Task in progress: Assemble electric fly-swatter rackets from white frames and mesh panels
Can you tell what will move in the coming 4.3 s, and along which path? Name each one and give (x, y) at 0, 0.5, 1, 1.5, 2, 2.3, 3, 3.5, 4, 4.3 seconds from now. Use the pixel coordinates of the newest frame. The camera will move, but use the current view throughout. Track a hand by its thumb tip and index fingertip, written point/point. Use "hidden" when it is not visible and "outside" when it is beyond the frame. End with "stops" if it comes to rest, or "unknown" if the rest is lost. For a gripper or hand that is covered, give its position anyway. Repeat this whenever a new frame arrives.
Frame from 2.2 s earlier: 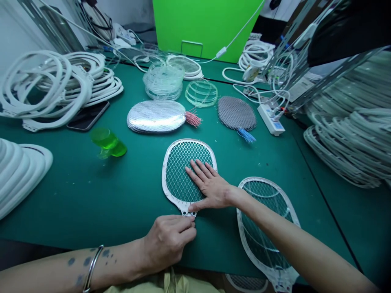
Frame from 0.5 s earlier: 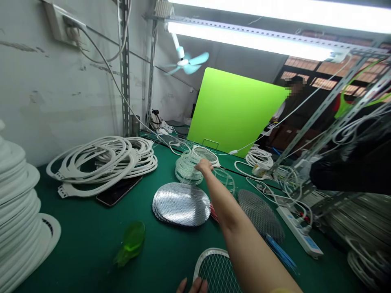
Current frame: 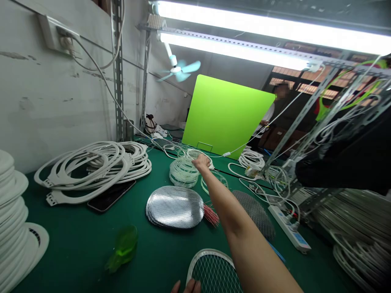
clear plastic spacer grid: (193, 160) (234, 227) outside outside outside outside outside outside outside outside
right hand: (190, 156)/(192, 155) (241, 253)/(249, 269) outside outside outside outside outside (235, 286)/outside (219, 255)/(228, 257) (222, 253)/(231, 257)

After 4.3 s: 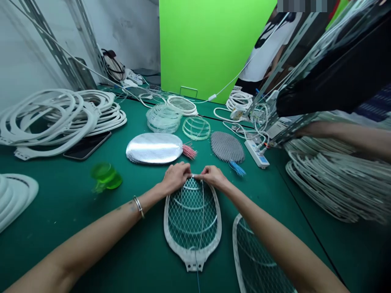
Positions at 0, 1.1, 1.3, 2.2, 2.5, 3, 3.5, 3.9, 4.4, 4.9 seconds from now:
silver mesh panel with red wire: hidden hidden hidden hidden hidden (154, 146) (155, 147) (153, 144) (192, 135) (201, 232)
left hand: (191, 172)/(190, 173) (183, 258)/(190, 257) (183, 260)/(191, 257) (176, 237)/(185, 206) (175, 225)/(179, 192) (170, 150)/(167, 143) (168, 147)/(162, 140) (175, 147)/(166, 134) (172, 167)/(194, 162) (175, 243)/(209, 245)
right hand: (197, 174)/(204, 175) (206, 284)/(196, 270) (203, 278)/(198, 273) (196, 251)/(209, 207) (196, 250)/(210, 204) (207, 214)/(210, 198) (183, 147)/(187, 149) (183, 135)/(186, 139) (205, 167)/(203, 160) (212, 251)/(214, 238)

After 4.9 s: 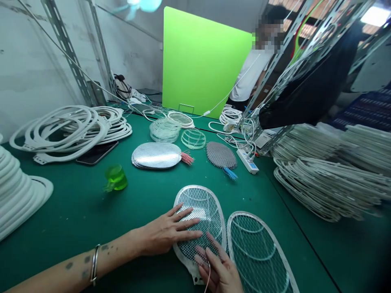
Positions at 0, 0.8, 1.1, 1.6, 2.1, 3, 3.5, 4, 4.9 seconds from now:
silver mesh panel with red wire: (198, 224) (198, 222) (197, 219) (197, 217) (193, 219) stops
left hand: (175, 237)/(205, 234) (202, 214)/(202, 197) (208, 216)/(205, 194) (207, 215)/(205, 195) (205, 216)/(204, 195) (201, 219)/(204, 195) (183, 289)/(189, 289) outside (198, 292)/outside
right hand: (208, 241)/(210, 237) (196, 237)/(201, 234) (194, 239)/(197, 242) (200, 240)/(196, 242) (206, 240)/(205, 219) (191, 263)/(191, 205) unknown

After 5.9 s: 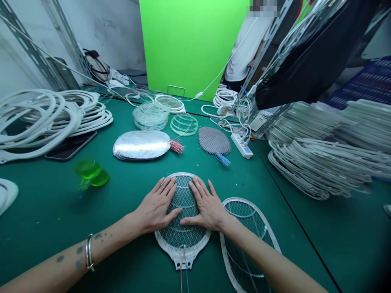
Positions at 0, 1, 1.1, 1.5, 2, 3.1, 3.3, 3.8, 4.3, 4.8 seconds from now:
white racket frame with mesh and spacer: (250, 244) (249, 215) (233, 215) (190, 218) (184, 214) (183, 211) (182, 211) (180, 214) (181, 214) (182, 209)
left hand: (183, 211)/(180, 184) (190, 223)/(190, 189) (192, 213)/(192, 189) (176, 207)/(176, 205) (164, 200)/(161, 203) (161, 201)/(156, 204) (158, 200)/(156, 206) (153, 202)/(151, 210) (154, 202)/(154, 198) (169, 207)/(168, 187)
right hand: (183, 218)/(189, 182) (266, 234)/(277, 212) (243, 249)/(249, 213) (214, 229)/(218, 210) (212, 210)/(211, 213) (211, 208)/(212, 215) (211, 208)/(211, 215) (211, 212)/(209, 212) (210, 212)/(209, 209) (207, 214)/(204, 196)

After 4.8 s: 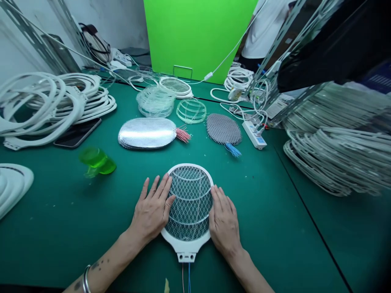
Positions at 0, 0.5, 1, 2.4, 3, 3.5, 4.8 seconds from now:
green squeeze bottle: (98, 161) (98, 161) (98, 161) (212, 156) (178, 206) (168, 213) (197, 214)
left hand: (175, 199)/(173, 179) (175, 201)/(173, 180) (189, 175)/(189, 159) (217, 170)/(223, 150) (191, 228)/(191, 191) (172, 231)/(177, 201) (203, 231)/(208, 200)
right hand: (214, 207)/(211, 189) (185, 211)/(201, 183) (184, 211)/(199, 183) (185, 209)/(200, 182) (186, 193)/(202, 171) (184, 195)/(202, 171) (198, 191)/(199, 172)

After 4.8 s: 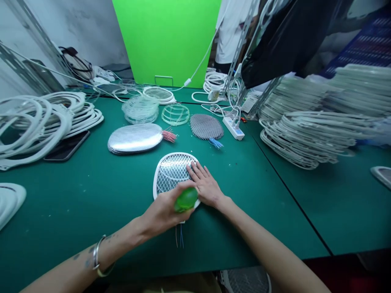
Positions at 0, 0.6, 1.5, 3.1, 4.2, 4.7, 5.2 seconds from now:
white racket frame with mesh and spacer: (177, 181) (171, 183) (143, 179) hidden hidden hidden hidden
green squeeze bottle: (186, 199) (89, 171) stops
empty white racket frame: hidden hidden hidden hidden outside (147, 185) (135, 194)
empty white racket frame: hidden hidden hidden hidden outside (190, 179) (193, 187)
left hand: (190, 208)/(191, 182) (110, 159)/(97, 139) (170, 168)/(174, 174) unknown
right hand: (187, 181)/(186, 165) (198, 180)/(201, 170) (185, 176)/(178, 171) unknown

